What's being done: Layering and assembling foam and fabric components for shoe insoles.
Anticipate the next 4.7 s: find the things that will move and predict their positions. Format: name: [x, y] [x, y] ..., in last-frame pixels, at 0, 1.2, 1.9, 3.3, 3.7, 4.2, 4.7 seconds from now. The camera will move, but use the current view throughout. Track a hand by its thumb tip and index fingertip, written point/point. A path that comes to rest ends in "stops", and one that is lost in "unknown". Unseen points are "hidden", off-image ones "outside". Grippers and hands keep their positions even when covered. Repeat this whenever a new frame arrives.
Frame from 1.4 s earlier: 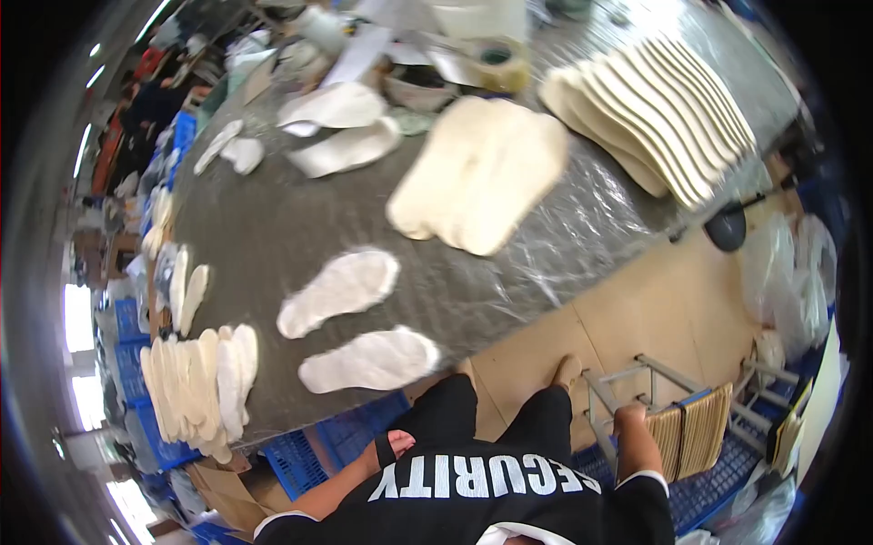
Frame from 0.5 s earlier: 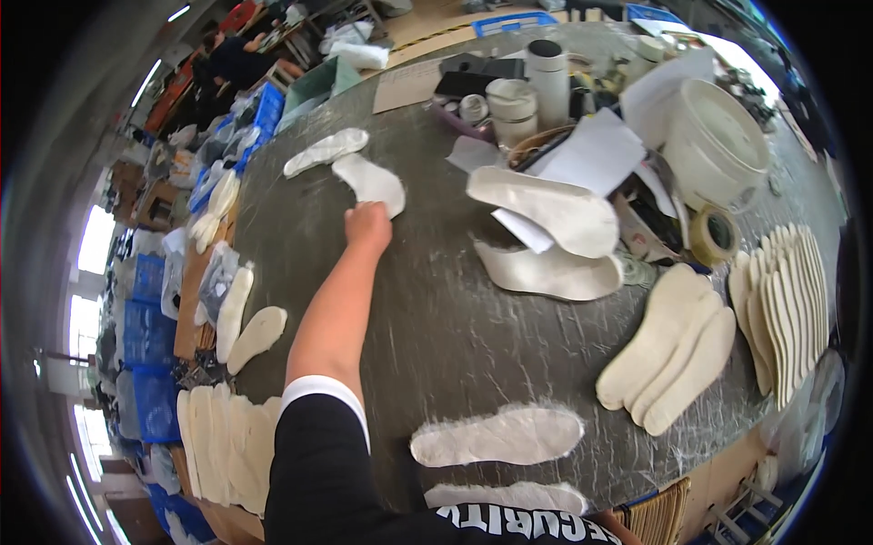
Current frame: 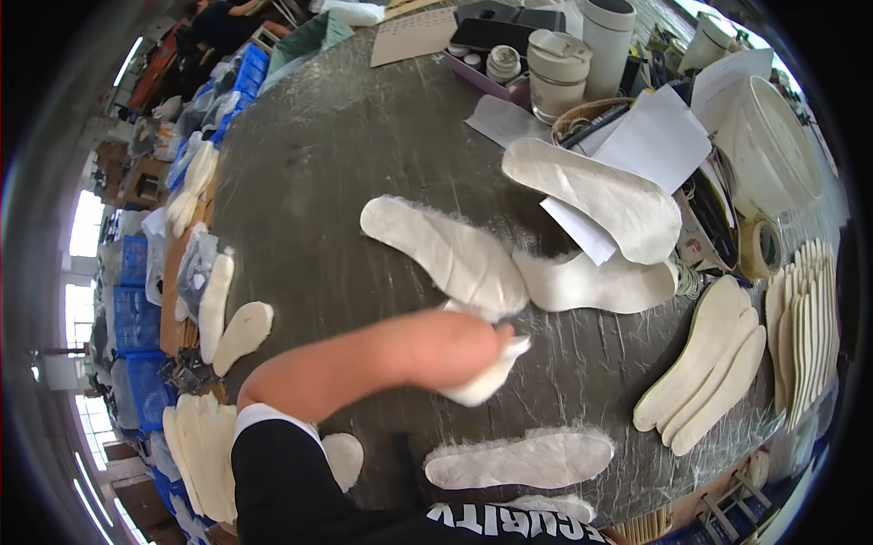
white foam insole: [484, 368] [454, 391] [449, 415] [439, 396] [454, 400] [455, 374] [511, 378]
wrinkled white fleece insole: [446, 255] [434, 305] stops
left hand: [478, 356]/[488, 342] [420, 413]/[428, 401] [418, 435]/[425, 425] [416, 428]/[420, 414] [439, 434]/[435, 428] [437, 409]/[439, 398] [306, 325]/[273, 314]

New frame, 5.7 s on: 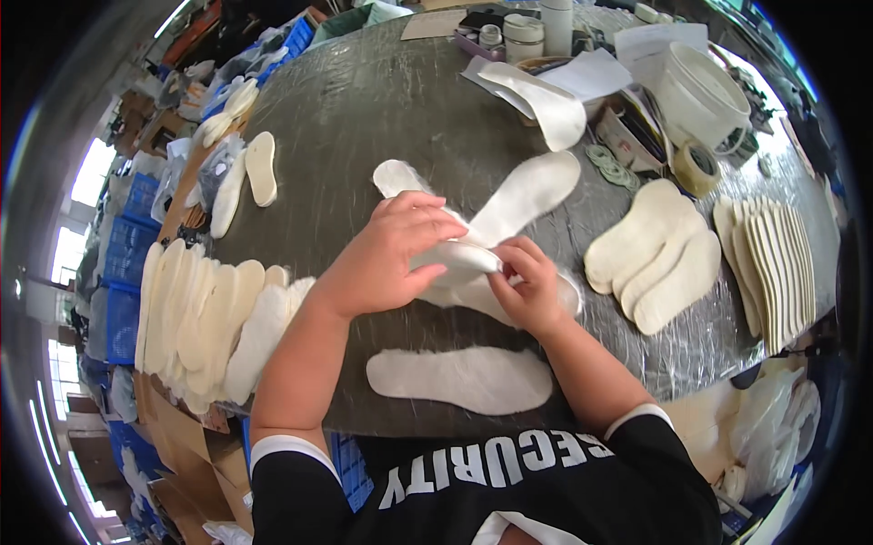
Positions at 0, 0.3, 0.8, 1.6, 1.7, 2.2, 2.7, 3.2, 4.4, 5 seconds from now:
white fleece insole: [484, 297] [491, 298] [492, 284] [501, 263] stops
white foam insole: [457, 255] [393, 253] [304, 231] [301, 266] [272, 269] [311, 287] [365, 287] [346, 226] [394, 134] [398, 133]
wrinkled white fleece insole: [405, 184] [405, 184] [405, 184] [405, 184] [405, 184] [405, 184] [405, 184] [405, 184] [387, 206] [364, 209]
white foam insole: [524, 196] [524, 196] [524, 196] [462, 186] [466, 181] [461, 174] [448, 174] stops
left hand: [436, 265]/[458, 241] [351, 242]/[353, 236] [253, 223]/[253, 217] [252, 274]/[252, 272] [226, 289]/[228, 290] [264, 294]/[264, 293] [326, 301]/[329, 300] [292, 264]/[281, 285] [392, 161]/[391, 151] [335, 185]/[333, 187]
right hand: [491, 273]/[490, 260] [488, 265]/[494, 221] [527, 289]/[515, 275] [414, 230]/[414, 228] [423, 222]/[426, 221] [412, 220]/[414, 200] [347, 276]/[367, 265] [388, 168]/[392, 175] [450, 121]/[444, 119] [450, 125]/[456, 116]

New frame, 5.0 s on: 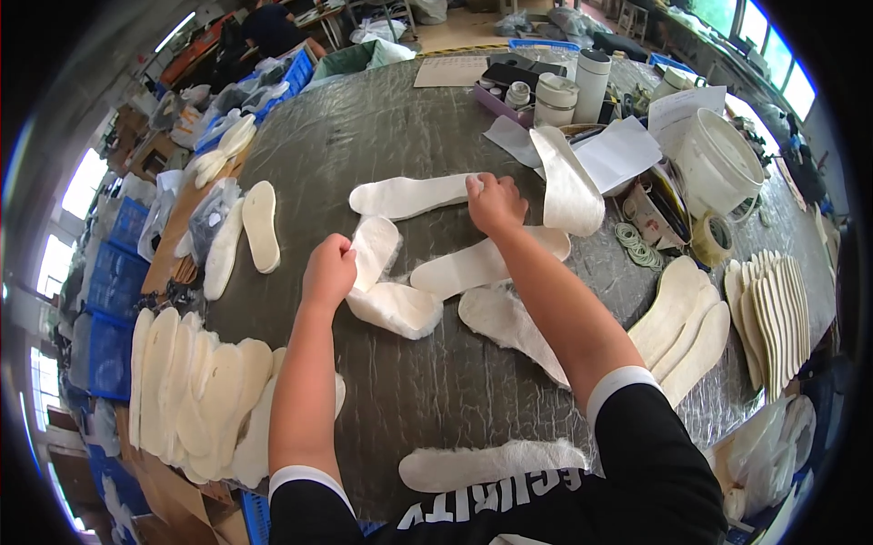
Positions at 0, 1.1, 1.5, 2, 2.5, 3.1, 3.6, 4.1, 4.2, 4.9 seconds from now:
wrinkled white fleece insole: [382, 282] [370, 288] [357, 286] [352, 286] [336, 292] [325, 291] stops
white foam insole: [484, 264] [499, 258] [503, 255] [505, 251] [503, 250] [502, 251] [480, 252] [467, 254] [474, 250] [459, 260]
white foam insole: [567, 183] [567, 183] [567, 183] [567, 183] [567, 183] [563, 174] [575, 159] [574, 171] [583, 166] [581, 171]
left hand: [350, 254]/[347, 254] [279, 277]/[282, 278] [339, 300]/[340, 284] [320, 287]/[320, 284] [313, 288]/[313, 287] [429, 284]/[436, 275] [407, 282]/[413, 275] [399, 281]/[402, 275] [404, 277]/[407, 271] [373, 299]/[368, 287]
right hand: [473, 191]/[479, 180] [433, 304]/[432, 297] [437, 280]/[436, 263] [448, 271]/[440, 266] [446, 272]/[438, 264] [589, 224]/[596, 217] [614, 169]/[612, 171] [604, 177]/[601, 177] [608, 179]/[608, 171] [629, 164]/[631, 159]

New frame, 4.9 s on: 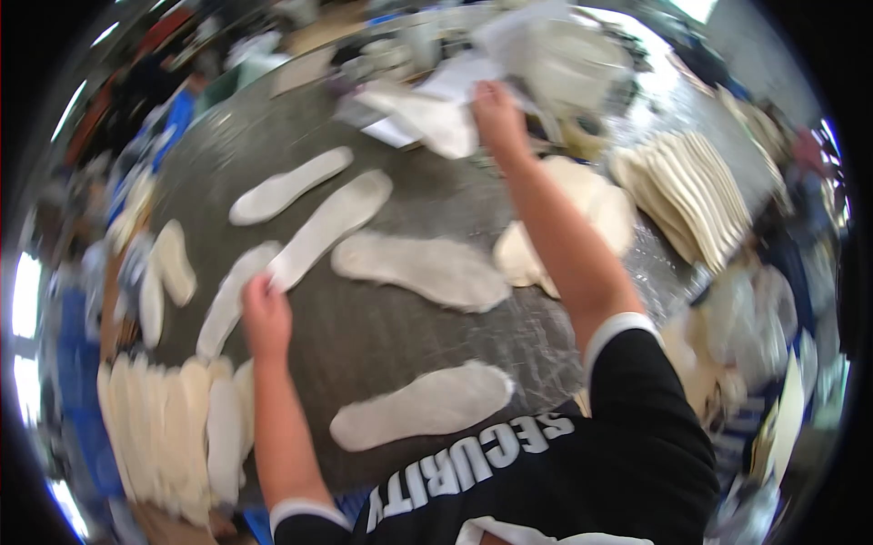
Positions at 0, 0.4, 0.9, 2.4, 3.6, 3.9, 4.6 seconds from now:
cream insole marked 6: [611, 225] [611, 225] [611, 248] [420, 419] [421, 419] [473, 435] [483, 375]
left hand: [273, 289]/[266, 280] [352, 418]/[346, 388] [471, 362]/[477, 344] [381, 488]/[341, 425] [395, 488]/[377, 433] [432, 499]/[399, 436] [430, 425]/[424, 379]
right hand: [469, 91]/[474, 86] [683, 253]/[696, 232] [562, 304]/[574, 273] [510, 409]/[514, 387] [512, 392]/[514, 381] [491, 401]/[490, 407] [526, 380]/[508, 352]

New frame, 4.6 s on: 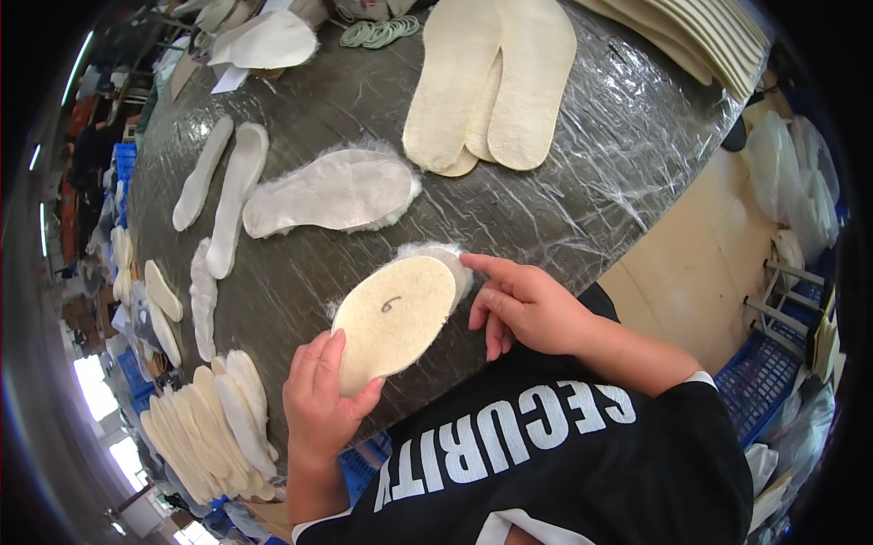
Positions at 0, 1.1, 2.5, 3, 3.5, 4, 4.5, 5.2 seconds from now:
white fleece insole: [416, 266] [416, 266] [416, 266] [416, 266] [416, 266] [416, 266] [416, 266] [378, 312]
cream insole marked 6: [390, 322] [395, 312] [398, 332] [404, 330] [407, 328] [399, 323] [378, 331] [384, 321]
left hand: [377, 380]/[340, 335] [382, 368]/[348, 317] [388, 377]/[356, 330] [360, 358]/[353, 356] [361, 344]/[357, 344] [348, 366]/[331, 339] [329, 351]/[337, 342] [344, 353]/[353, 348]
right hand: [486, 298]/[462, 262] [483, 297]/[456, 266] [461, 357]/[383, 292] [478, 359]/[414, 271] [469, 363]/[422, 269] [433, 360]/[376, 299] [397, 362]/[327, 337] [403, 348]/[338, 320]

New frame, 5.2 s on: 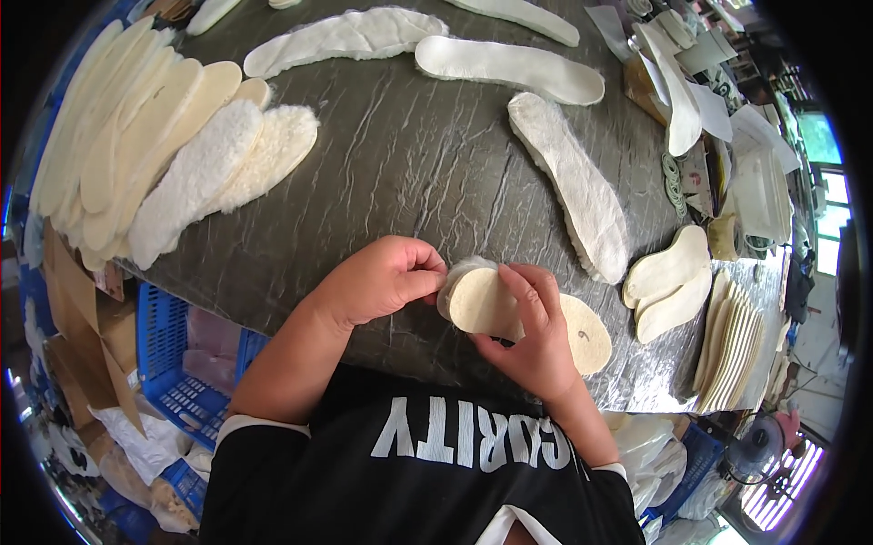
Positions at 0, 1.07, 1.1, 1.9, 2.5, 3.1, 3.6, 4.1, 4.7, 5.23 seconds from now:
white fleece insole: [461, 272] [481, 266] [480, 265] [499, 294] [520, 333] [525, 391] [489, 359] [485, 329] [499, 328] [202, 157]
cream insole marked 6: [525, 316] [532, 316] [531, 316] [519, 318] [534, 309] [524, 373] [484, 338] [480, 343] [501, 343] [181, 139]
left hand: [440, 282]/[444, 285] [454, 290]/[446, 291] [454, 295]/[445, 292] [442, 302]/[434, 280] [463, 340]/[487, 264] [455, 347]/[470, 339] [426, 331]/[436, 317] [433, 322]/[451, 265] [421, 326]/[416, 301] [293, 171]/[295, 147]
right hand: [483, 334]/[500, 271] [474, 327]/[496, 265] [471, 330]/[496, 265] [490, 313]/[505, 290] [531, 280]/[512, 294] [507, 345]/[490, 332] [477, 353]/[499, 345] [482, 355]/[518, 296] [580, 340]/[587, 320] [572, 256]/[577, 250]

